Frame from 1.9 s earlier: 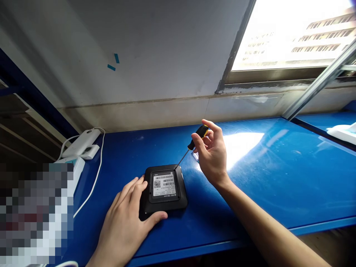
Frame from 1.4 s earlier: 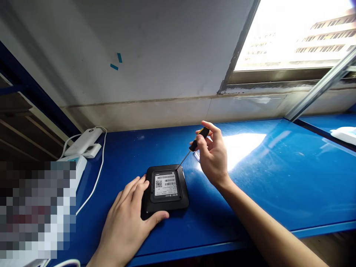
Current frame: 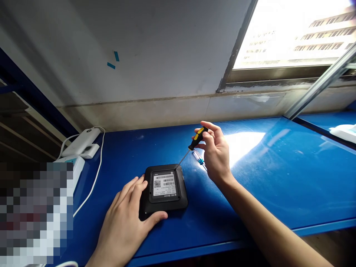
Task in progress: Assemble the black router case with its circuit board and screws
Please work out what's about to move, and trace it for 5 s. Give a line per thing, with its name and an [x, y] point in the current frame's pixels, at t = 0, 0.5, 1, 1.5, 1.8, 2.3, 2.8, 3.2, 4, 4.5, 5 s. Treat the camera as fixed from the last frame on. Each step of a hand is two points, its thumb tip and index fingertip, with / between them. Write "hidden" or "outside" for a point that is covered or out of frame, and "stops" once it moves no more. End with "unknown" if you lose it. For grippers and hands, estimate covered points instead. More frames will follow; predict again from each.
black and yellow screwdriver: [192, 145] [192, 144] [192, 143] [189, 157] [188, 158] [188, 160] [188, 158] [189, 159] [188, 158] [186, 150] [171, 162]
right hand: [204, 130]/[201, 124] [205, 130]/[201, 125] [202, 130]/[202, 123] [190, 138]/[190, 131] [189, 139]/[189, 132] [193, 139]/[189, 134] [190, 138]/[186, 134] [192, 136]/[188, 134] [194, 135]/[187, 134] [193, 135]/[194, 126] [177, 149]/[182, 142]

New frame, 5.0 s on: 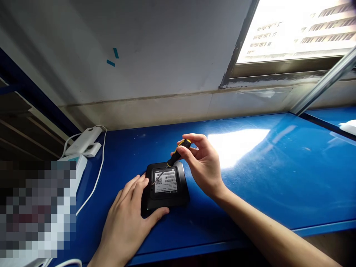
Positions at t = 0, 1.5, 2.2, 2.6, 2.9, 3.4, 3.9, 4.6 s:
black and yellow screwdriver: [172, 160] [173, 157] [171, 158] [171, 157] [194, 148] [189, 159] [192, 165] [192, 165]
clear blue-handled screwdriver: [203, 158] [203, 158] [203, 158] [203, 158] [203, 158] [203, 158] [203, 140] [197, 157]
right hand: [179, 147]/[184, 139] [180, 143]/[176, 136] [177, 146]/[174, 135] [173, 150]/[174, 134] [190, 134]/[193, 126] [189, 146]/[190, 143] [199, 136]/[194, 123] [189, 147]/[177, 135]

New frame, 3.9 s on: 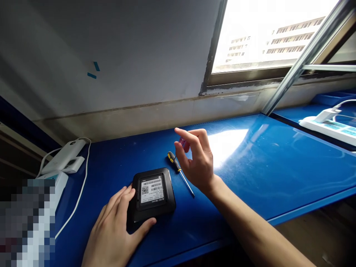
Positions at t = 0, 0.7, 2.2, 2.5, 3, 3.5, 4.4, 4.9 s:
clear blue-handled screwdriver: [184, 145] [179, 162] [176, 174] [194, 191] [203, 197] [201, 175] [191, 170] [198, 179]
right hand: [180, 142]/[175, 130] [171, 153]/[159, 143] [172, 164]/[170, 169] [193, 176]/[198, 183] [205, 201]/[199, 194] [203, 177]/[196, 173] [194, 170]/[188, 176] [201, 177]/[195, 178]

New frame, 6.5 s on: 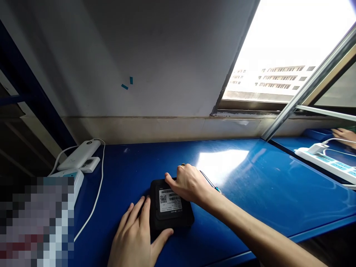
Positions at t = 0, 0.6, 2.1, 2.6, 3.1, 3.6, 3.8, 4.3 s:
black router cover with label and metal plate: [171, 202] [171, 202] [172, 181] [167, 180] [174, 168] [176, 217] [173, 204] [175, 201]
black router case with green circuit board: [172, 220] [172, 221] hidden hidden [128, 215] [123, 215] [122, 215] [123, 219]
right hand: [168, 171]/[180, 184] [192, 240]/[175, 179] [167, 191]/[159, 149] [167, 200]/[155, 157] [174, 187]/[170, 142] [188, 250]/[161, 183] [187, 231]/[163, 177] [184, 172]/[185, 164]

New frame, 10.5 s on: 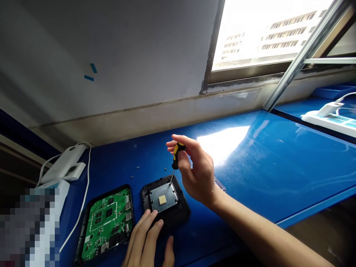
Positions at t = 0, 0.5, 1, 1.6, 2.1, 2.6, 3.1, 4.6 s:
black and yellow screwdriver: [175, 162] [175, 161] [175, 164] [178, 161] [177, 159] [176, 159] [167, 157] [173, 161]
right hand: [179, 150]/[170, 138] [170, 155]/[168, 142] [180, 152]/[169, 141] [172, 155]/[168, 142] [171, 152]/[171, 138] [180, 149]/[180, 135] [168, 150]/[166, 142] [169, 159]/[166, 147]

